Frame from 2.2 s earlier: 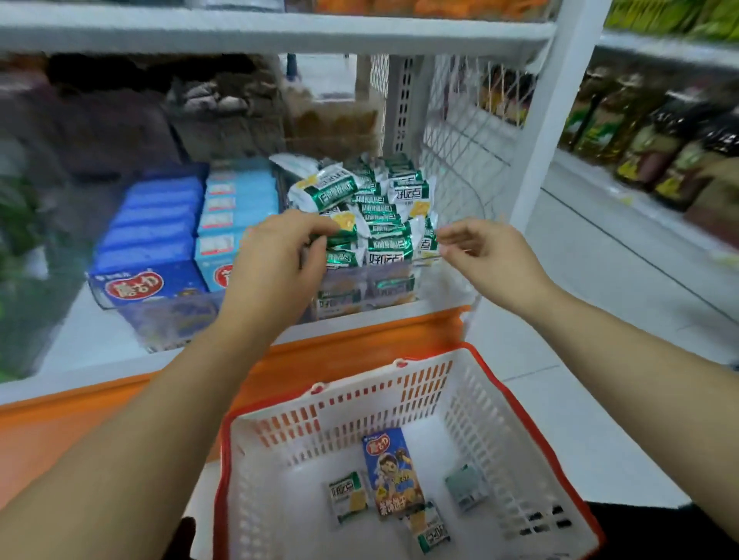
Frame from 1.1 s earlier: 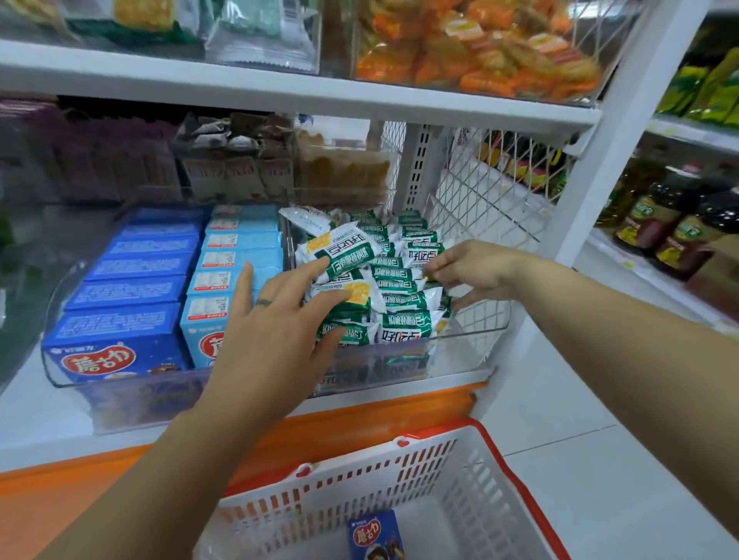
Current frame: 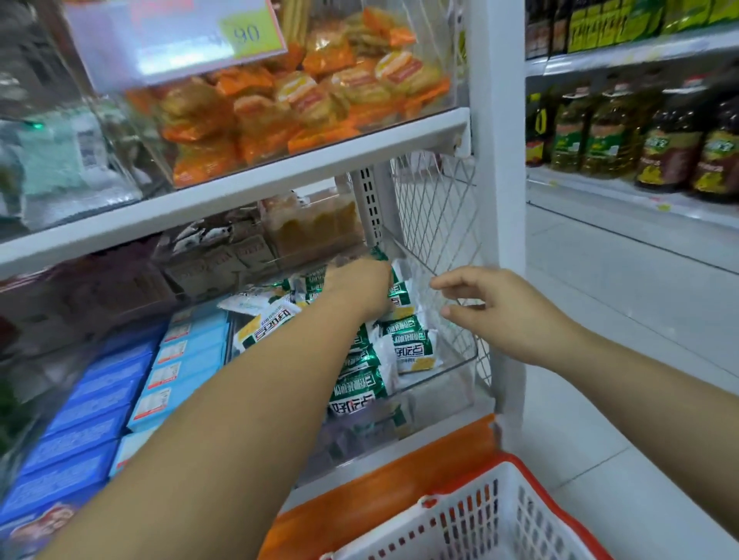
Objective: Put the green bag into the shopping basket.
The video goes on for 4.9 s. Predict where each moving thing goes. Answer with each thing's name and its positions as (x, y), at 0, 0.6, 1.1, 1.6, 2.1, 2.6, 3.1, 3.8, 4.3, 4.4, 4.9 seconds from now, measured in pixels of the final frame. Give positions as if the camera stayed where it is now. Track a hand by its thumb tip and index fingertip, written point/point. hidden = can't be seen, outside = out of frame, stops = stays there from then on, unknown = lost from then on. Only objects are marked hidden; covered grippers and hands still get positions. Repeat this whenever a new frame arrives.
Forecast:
green and white cracker packet: hidden (382, 458) (399, 480) (392, 485) (362, 486) (387, 507) (380, 518) (381, 495) (490, 403) (498, 397) (496, 409)
green and white cracker packet: (269, 323) (269, 323) (269, 323) (269, 323) (269, 323) (269, 323) (269, 323) (269, 323) (283, 320) (285, 318) (396, 391)
left hand: (388, 297)/(381, 282) (392, 435)/(375, 365) (370, 509)/(371, 447) (368, 490)/(375, 484) (329, 476)/(331, 481) (335, 481)/(356, 477) (348, 495)/(346, 462) (334, 452)/(342, 414) (293, 337)/(265, 287) (293, 333)/(267, 286) (409, 366)/(368, 342)
right hand: (437, 305)/(423, 281) (404, 415)/(405, 384) (435, 422)/(437, 418) (434, 432)/(432, 431) (440, 446)/(429, 442) (443, 452)/(447, 423) (438, 449)/(441, 431) (406, 484)/(382, 423) (493, 371)/(491, 400) (501, 365)/(492, 384) (496, 385)/(494, 362)

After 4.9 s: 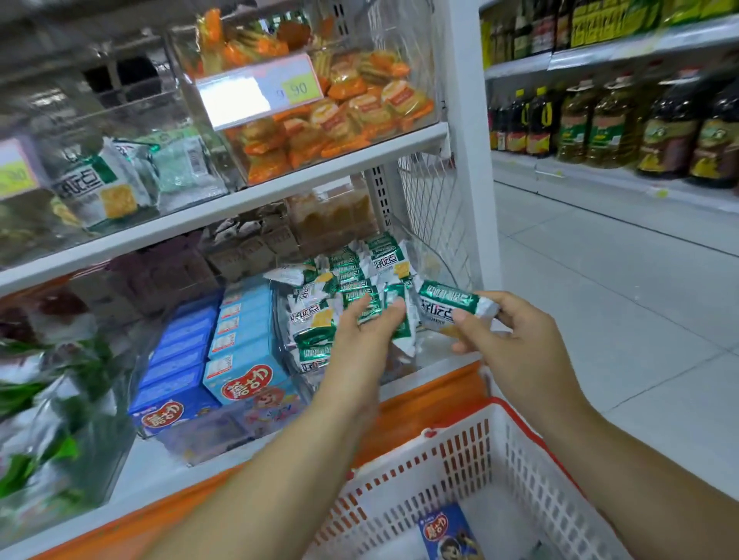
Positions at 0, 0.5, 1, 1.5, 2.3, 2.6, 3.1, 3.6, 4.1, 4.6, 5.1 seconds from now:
green and white cracker packet: (448, 307) (430, 309) (433, 335) (420, 252) (430, 318) (435, 332) (435, 332) (435, 332) hidden hidden hidden
green and white cracker packet: (395, 318) (407, 329) (430, 355) (415, 264) (428, 327) (435, 340) (435, 340) (435, 340) hidden hidden hidden
green and white cracker packet: hidden hidden hidden hidden hidden hidden (421, 303) (420, 302) (455, 303) (471, 305) (476, 293)
left hand: (402, 297)/(376, 289) (420, 310)/(431, 328) (450, 371)/(455, 308) (422, 267)/(402, 246) (441, 323)/(422, 319) (432, 325)/(417, 316) (429, 288)/(432, 281) (427, 287)/(417, 291) (433, 286)/(440, 295) (444, 287)/(449, 284) (435, 273)/(444, 274)
right hand: (457, 305)/(458, 293) (419, 368)/(432, 297) (440, 380)/(434, 327) (462, 309)/(472, 280) (453, 319)/(460, 289) (457, 321)/(460, 292) (455, 323)/(457, 295) (455, 323)/(455, 294) (455, 291)/(454, 289) (480, 284)/(461, 291) (468, 299)/(456, 298)

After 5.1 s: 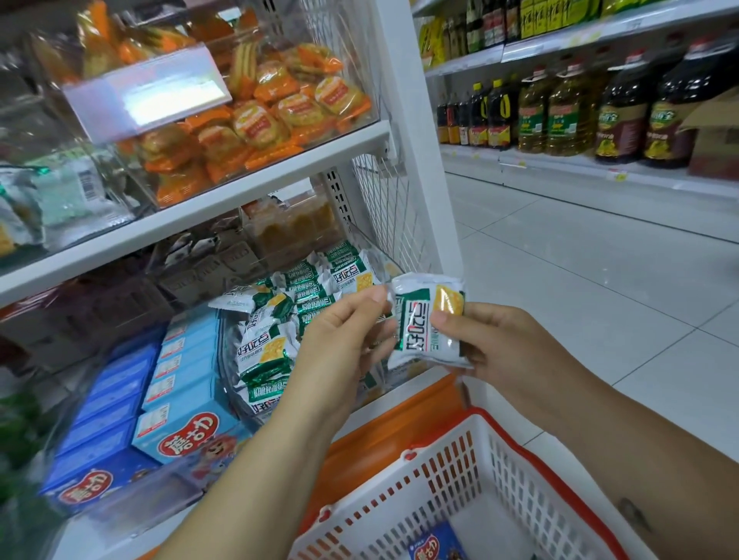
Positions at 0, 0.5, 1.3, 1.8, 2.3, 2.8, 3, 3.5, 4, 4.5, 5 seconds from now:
green and white cracker packet: (427, 321) (443, 306) (400, 330) (410, 338) (418, 346) (405, 323) (396, 330) (351, 265) (370, 293) (382, 335) (384, 334)
left hand: (388, 293)/(399, 292) (429, 342)/(431, 340) (397, 335)/(396, 324) (394, 345)/(377, 331) (397, 335)/(377, 324) (361, 314)/(380, 309) (377, 315)/(394, 314) (350, 270)/(351, 261) (365, 301)/(345, 288) (387, 327)/(386, 318) (385, 303)/(375, 298)
right hand: (428, 318)/(415, 317) (445, 302)/(432, 304) (434, 322)/(406, 291) (442, 316)/(444, 315) (412, 373)/(402, 316) (407, 364)/(407, 294) (417, 337)/(414, 309) (432, 293)/(426, 270) (416, 311)/(412, 316) (460, 281)/(426, 296) (463, 283)/(423, 294)

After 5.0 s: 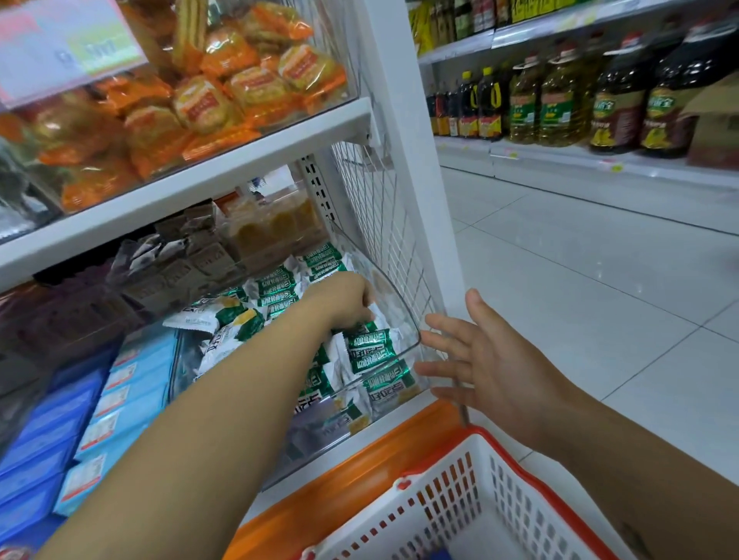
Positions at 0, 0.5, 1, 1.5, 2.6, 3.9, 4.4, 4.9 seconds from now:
green and white cracker packet: (363, 316) (365, 361) (406, 424) (435, 373) (444, 361) (401, 434) (406, 397) (361, 414)
left hand: (373, 314)/(361, 309) (365, 315)/(367, 306) (382, 341)/(390, 326) (387, 369)/(408, 369) (450, 407)/(427, 358) (386, 394)/(389, 347) (387, 404)/(395, 352) (382, 395)/(377, 348)
right hand: (465, 299)/(416, 309) (413, 332)/(408, 295) (428, 341)/(420, 325) (442, 327)/(438, 318) (451, 319)/(451, 312) (421, 364)/(433, 352) (443, 342)/(440, 338) (433, 352)/(408, 367)

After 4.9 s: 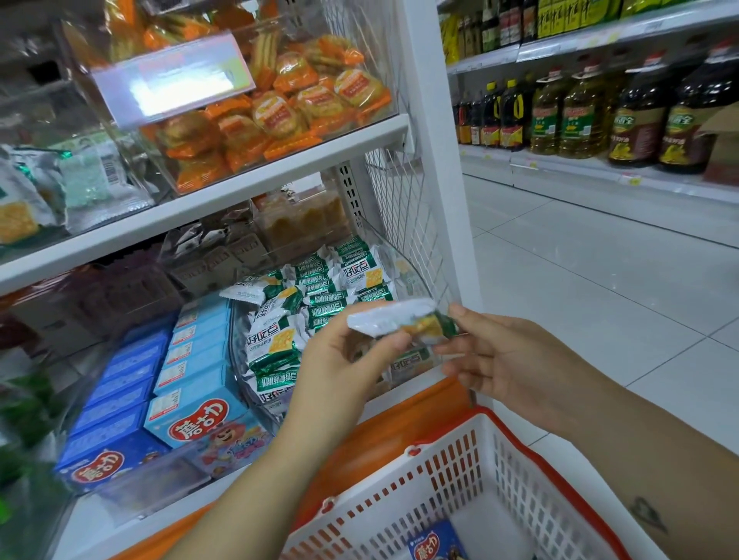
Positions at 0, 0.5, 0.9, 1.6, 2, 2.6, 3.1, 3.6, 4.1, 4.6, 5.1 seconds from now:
green and white cracker packet: (404, 322) (374, 258) (374, 267) (389, 308) (387, 305) (388, 307) hidden hidden hidden hidden hidden
green and white cracker packet: (364, 272) hidden hidden hidden hidden (368, 265) (406, 307) (428, 319) (425, 325) (419, 325) (445, 298)
left hand: (410, 338)/(407, 305) (383, 247)/(370, 256) (380, 265)/(359, 265) (388, 308)/(381, 303) (395, 286)/(396, 285) (368, 268)/(363, 250) (409, 304)/(405, 281) (434, 312)/(417, 292) (398, 293)/(414, 291) (387, 284)/(409, 290) (430, 339)/(432, 344)
right hand: (449, 313)/(428, 329) (433, 300)/(425, 290) (436, 302)/(426, 293) (441, 293)/(427, 294) (444, 295)/(428, 294) (447, 294)/(427, 295) (429, 299)/(422, 283) (442, 306)/(441, 280) (438, 309)/(439, 285) (422, 326)/(422, 291) (450, 301)/(446, 293)

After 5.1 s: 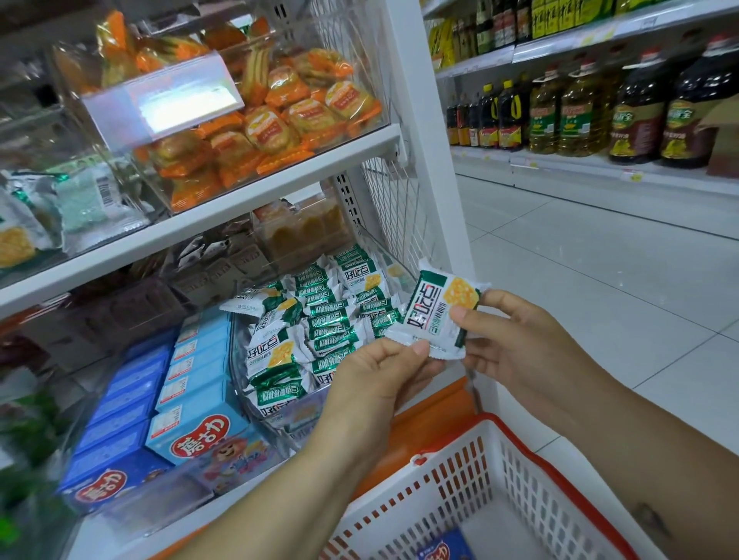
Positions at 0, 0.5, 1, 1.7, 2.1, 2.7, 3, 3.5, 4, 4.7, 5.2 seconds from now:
green and white cracker packet: (441, 308) (433, 308) (409, 356) (400, 340) (421, 346) (388, 293) (387, 309) (405, 329) (394, 332) stops
green and white cracker packet: (273, 352) (273, 352) (273, 352) (273, 352) (273, 352) (273, 352) (273, 352) (273, 352) (273, 350) (270, 352) (378, 276)
left hand: (428, 350)/(431, 355) (436, 359)/(428, 344) (380, 327)/(406, 333) (378, 325)/(367, 292) (398, 334)/(416, 351) (389, 298)/(375, 276) (388, 320)/(375, 295) (408, 329)/(411, 314) (285, 339)/(280, 326) (289, 356)/(279, 315) (392, 282)/(376, 262)
right hand: (447, 311)/(444, 302) (450, 304)/(447, 302) (431, 362)/(414, 347) (434, 344)/(426, 308) (419, 355)/(410, 332) (443, 319)/(439, 296) (444, 323)/(441, 303) (437, 328)/(431, 310) (434, 327)/(428, 314) (426, 317)/(419, 301) (428, 311)/(420, 305)

